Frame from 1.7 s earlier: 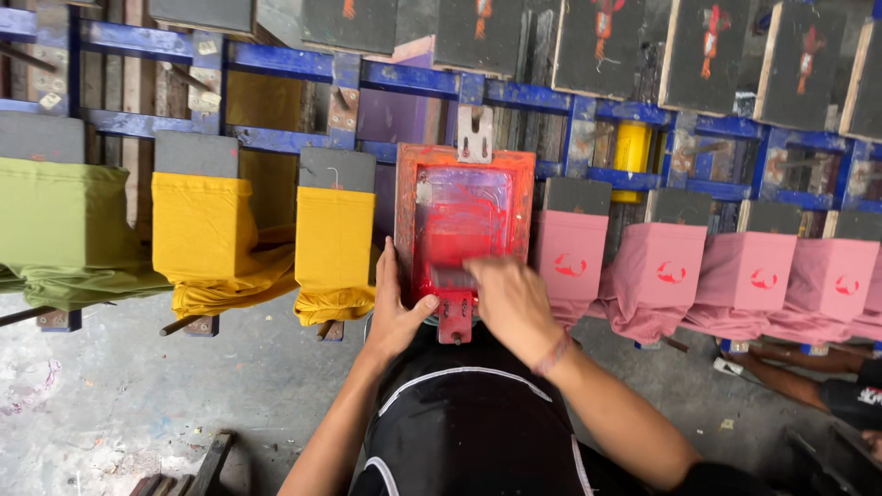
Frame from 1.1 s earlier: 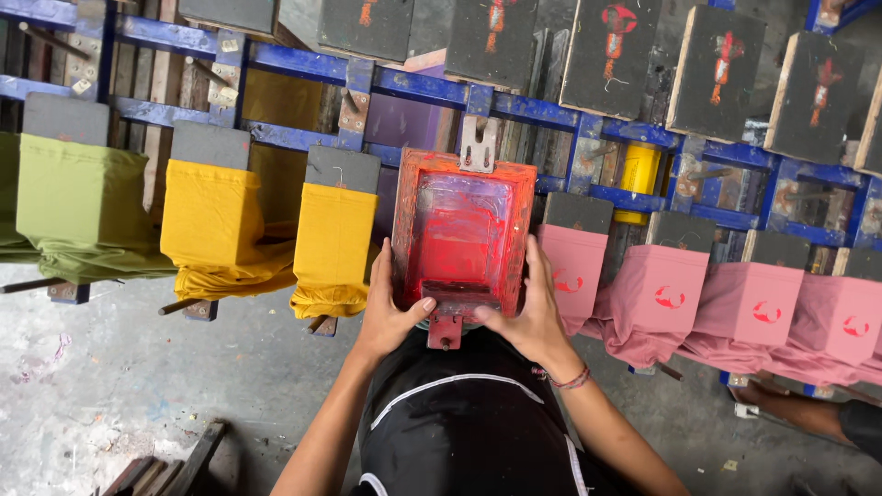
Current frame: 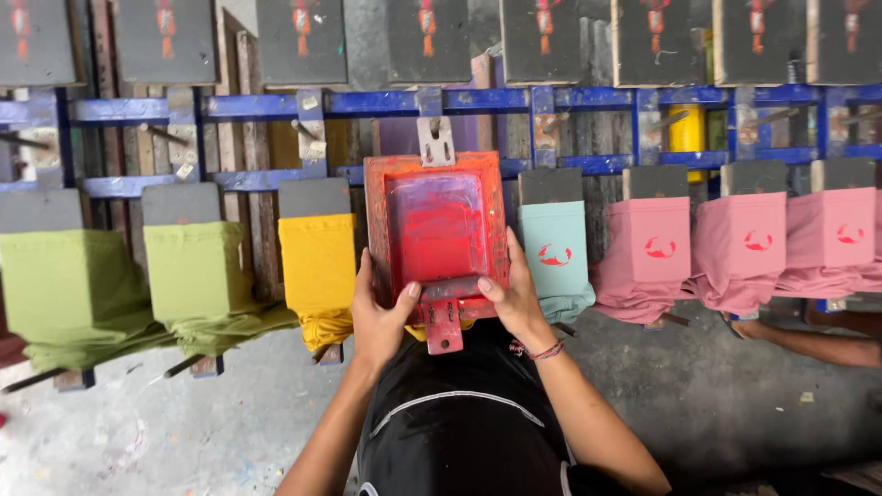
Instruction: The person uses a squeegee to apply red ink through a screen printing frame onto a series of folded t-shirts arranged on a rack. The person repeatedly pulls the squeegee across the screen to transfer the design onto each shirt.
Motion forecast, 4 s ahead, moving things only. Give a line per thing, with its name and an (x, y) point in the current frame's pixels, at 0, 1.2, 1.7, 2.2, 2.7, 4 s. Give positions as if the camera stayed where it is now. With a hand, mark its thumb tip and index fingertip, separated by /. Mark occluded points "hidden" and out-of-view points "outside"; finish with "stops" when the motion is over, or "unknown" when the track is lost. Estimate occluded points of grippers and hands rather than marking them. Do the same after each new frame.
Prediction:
red wooden screen printing frame: (437, 238) (435, 243) (429, 238) (430, 240) (433, 238) (543, 252)
small ink-stained squeegee: (449, 289) (445, 255) (480, 257) (430, 265) (436, 292) (564, 309)
left hand: (420, 279)/(368, 246) (414, 292)/(366, 254) (404, 291)/(365, 255) (404, 288)/(370, 253) (410, 293)/(368, 254) (542, 305)/(463, 259)
right hand: (475, 277)/(506, 222) (463, 267)/(450, 257) (472, 279)/(495, 260) (459, 266)/(436, 256) (467, 294)/(435, 277) (604, 292)/(601, 239)

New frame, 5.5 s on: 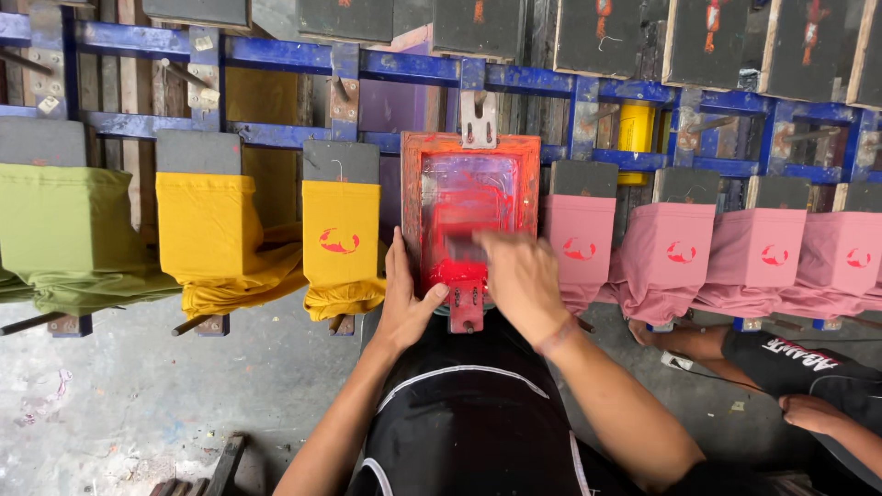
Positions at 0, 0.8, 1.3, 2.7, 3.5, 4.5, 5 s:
red wooden screen printing frame: (469, 220) (475, 220) (332, 223) (178, 212) (169, 207) outside outside
small ink-stained squeegee: (470, 248) (477, 282) (347, 295) (196, 250) (173, 282) (11, 267) (9, 273)
left hand: (449, 284)/(395, 227) (462, 295)/(395, 231) (310, 295)/(253, 243) (140, 281)/(111, 215) (140, 293)/(101, 217) outside outside
right hand: (492, 266)/(476, 256) (504, 291)/(535, 216) (383, 283)/(427, 195) (217, 265)/(208, 255) (196, 302)/(177, 258) (9, 242)/(133, 187) (11, 275)/(121, 199)

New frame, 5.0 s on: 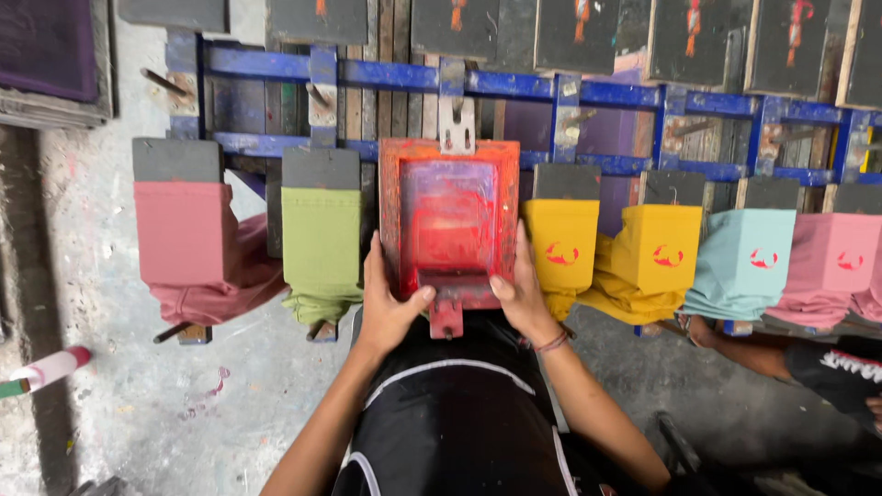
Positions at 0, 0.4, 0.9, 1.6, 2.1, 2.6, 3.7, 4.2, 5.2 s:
red wooden screen printing frame: (448, 225) (448, 226) (445, 227) (452, 222) (332, 236) (312, 226) (306, 217) (305, 220) (146, 226)
small ink-stained squeegee: (456, 287) (446, 250) (441, 265) (460, 290) (337, 295) (311, 289) (296, 286) (302, 290) (141, 274)
left hand: (435, 297)/(374, 237) (438, 299)/(374, 229) (436, 307)/(372, 231) (439, 299)/(371, 238) (298, 289)/(249, 246) (286, 294)/(234, 232) (273, 282)/(236, 225) (290, 303)/(228, 228) (92, 260)/(72, 230)
right hand: (493, 289)/(522, 223) (472, 274)/(458, 266) (469, 269)/(447, 251) (489, 296)/(516, 223) (373, 286)/(413, 220) (342, 296)/(396, 223) (328, 279)/(308, 267) (334, 305)/(315, 279) (160, 253)/(248, 203)

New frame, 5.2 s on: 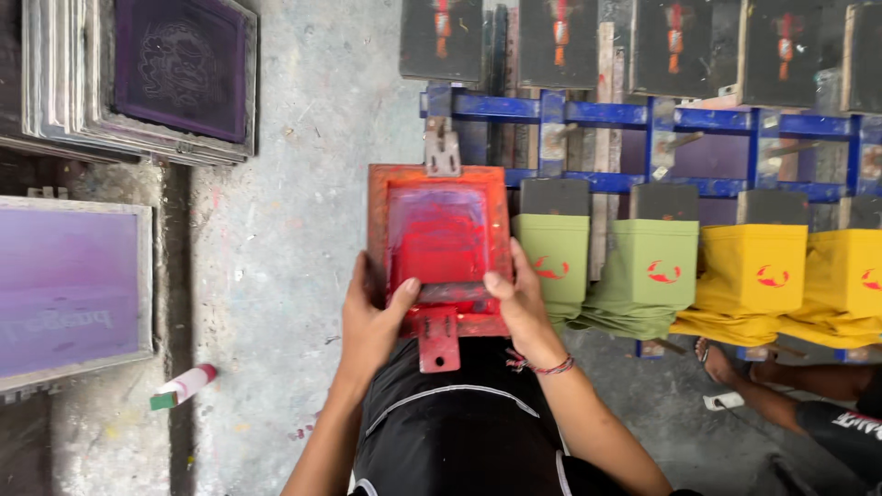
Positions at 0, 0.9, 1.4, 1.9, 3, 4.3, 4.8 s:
small ink-stained squeegee: (452, 292) (433, 299) (428, 304) (426, 307) (432, 298) (436, 270) (432, 285)
left hand: (416, 280)/(361, 254) (415, 296)/(361, 247) (408, 303)/(365, 250) (422, 325)/(363, 251) (397, 302)/(363, 260) (376, 290)/(360, 259) (379, 288)/(363, 258)
right hand: (478, 274)/(502, 231) (439, 318)/(488, 221) (451, 300)/(433, 286) (453, 315)/(432, 296) (458, 306)/(439, 295) (448, 289)/(463, 274) (451, 306)/(454, 294)

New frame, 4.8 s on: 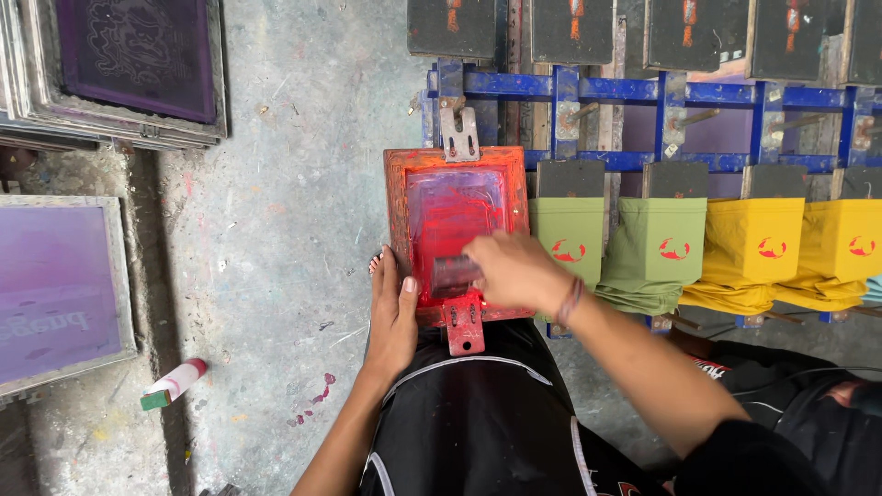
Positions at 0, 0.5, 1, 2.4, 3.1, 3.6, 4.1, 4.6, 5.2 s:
small ink-stained squeegee: (459, 273) (465, 272) (459, 256) (455, 265) (456, 287) (462, 280) (454, 220) (453, 201) (450, 169)
right hand: (479, 293)/(480, 280) (490, 279)/(485, 279) (479, 261)/(479, 252) (486, 278)/(459, 256) (490, 295)/(471, 287) (492, 285)/(485, 289) (474, 232)/(485, 225) (469, 216)/(482, 205) (467, 180)/(455, 143)

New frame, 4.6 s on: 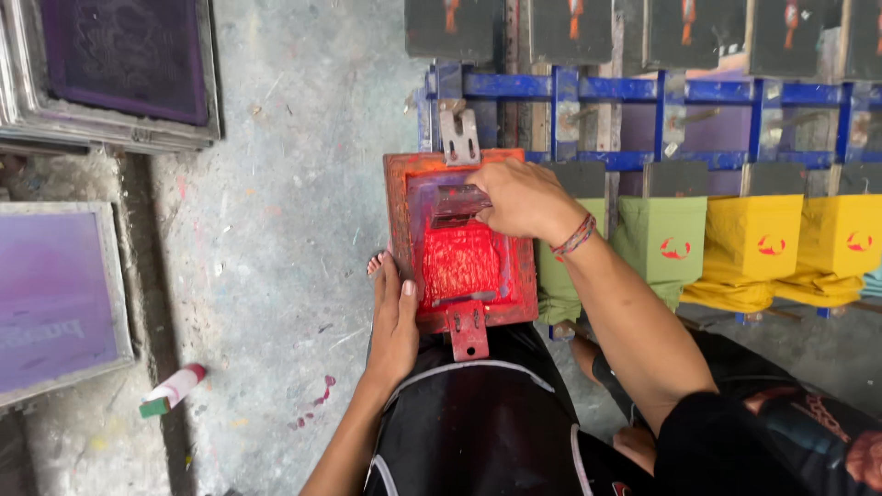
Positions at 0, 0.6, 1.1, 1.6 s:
red wooden screen printing frame: (460, 240) (464, 240) (466, 238) (436, 258)
small ink-stained squeegee: (462, 204) (459, 170) (466, 171) (433, 172)
left hand: (411, 277)/(387, 247) (408, 281)/(386, 249) (413, 264)/(391, 243) (362, 298)/(346, 261)
right hand: (477, 219)/(490, 207) (475, 182)/(463, 144) (532, 252)/(543, 231) (535, 263)/(523, 236)

